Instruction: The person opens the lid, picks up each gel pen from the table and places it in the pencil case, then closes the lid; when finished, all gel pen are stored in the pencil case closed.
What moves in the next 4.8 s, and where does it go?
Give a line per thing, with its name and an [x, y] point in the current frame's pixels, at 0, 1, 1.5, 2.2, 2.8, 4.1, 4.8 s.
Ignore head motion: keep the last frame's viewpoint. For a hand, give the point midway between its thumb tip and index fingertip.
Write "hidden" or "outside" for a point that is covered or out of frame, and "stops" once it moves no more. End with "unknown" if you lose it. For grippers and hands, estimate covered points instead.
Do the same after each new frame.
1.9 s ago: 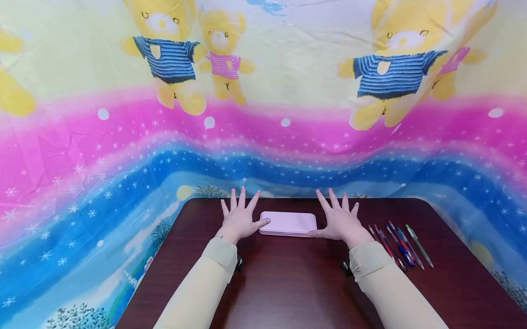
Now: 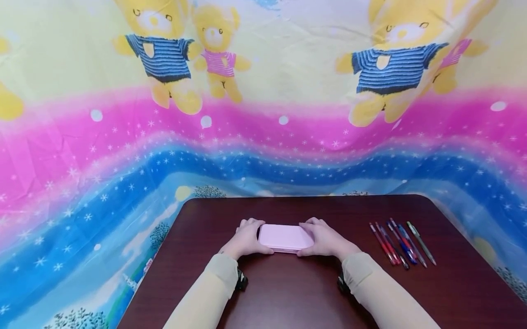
right hand: [300, 239] [297, 239] [297, 239] [299, 225] [308, 215] [307, 201] [311, 199]

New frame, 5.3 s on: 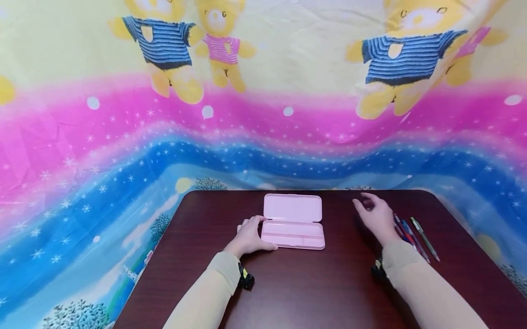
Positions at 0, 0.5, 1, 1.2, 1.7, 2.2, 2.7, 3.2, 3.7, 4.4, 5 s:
green gel pen: [425, 239] [422, 234] [420, 231] [420, 231] [419, 226] [360, 206] [303, 215] [288, 222] [289, 227] [294, 227] [294, 227]
right hand: [361, 197] [420, 213] [424, 227] [424, 228] [422, 223] [360, 203] [303, 213] [289, 223] [288, 229] [296, 222] [346, 205]

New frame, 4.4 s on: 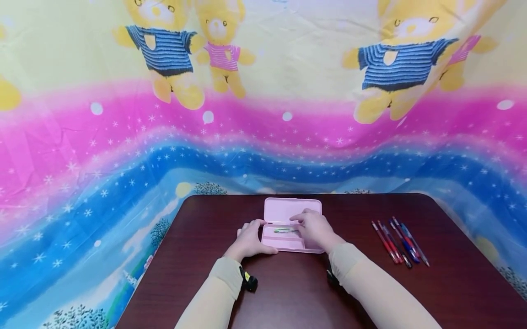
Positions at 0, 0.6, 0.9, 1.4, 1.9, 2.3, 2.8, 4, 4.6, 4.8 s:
light blue gel pen: [415, 244] [415, 244] [412, 240] [408, 235] [409, 234] [409, 234] [393, 220] [299, 228] [289, 233] [289, 233]
right hand: [295, 225] [345, 208] [388, 214] [413, 231] [413, 235] [413, 235] [393, 220] [297, 227] [287, 233] [288, 233]

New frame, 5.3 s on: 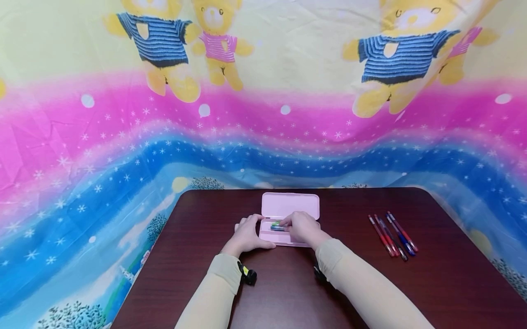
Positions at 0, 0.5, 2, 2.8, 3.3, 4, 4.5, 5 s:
red gel pen: [403, 231] [403, 231] [403, 231] [403, 232] [401, 230] [353, 213] [307, 218] [292, 223]
right hand: [286, 229] [302, 217] [415, 232] [411, 239] [409, 235] [359, 219] [318, 223] [302, 228]

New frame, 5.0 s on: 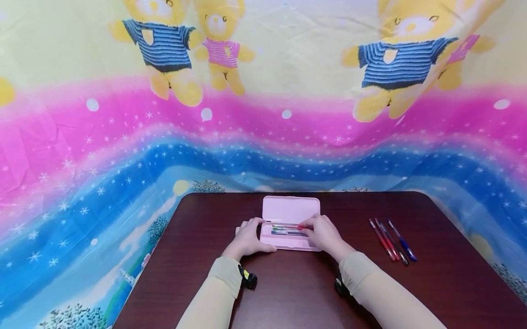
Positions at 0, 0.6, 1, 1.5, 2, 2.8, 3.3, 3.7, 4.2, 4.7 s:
dark blue gel pen: [403, 240] [403, 240] [403, 240] [403, 240] [403, 240] [400, 238] [401, 238] [402, 238] [390, 232] [354, 220]
right hand: [303, 231] [303, 233] [303, 233] [311, 229] [351, 220] [409, 239] [409, 243] [409, 243] [398, 235] [361, 225]

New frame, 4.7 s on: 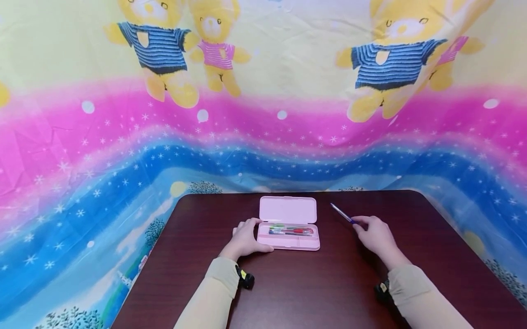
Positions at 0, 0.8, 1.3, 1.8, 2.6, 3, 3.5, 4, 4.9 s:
dark blue gel pen: [349, 218] [300, 223] [290, 226] [290, 229] [293, 233] stops
right hand: [356, 223] [310, 228] [297, 230] [297, 232] [315, 223] [350, 220] [385, 232] [388, 237] [391, 235]

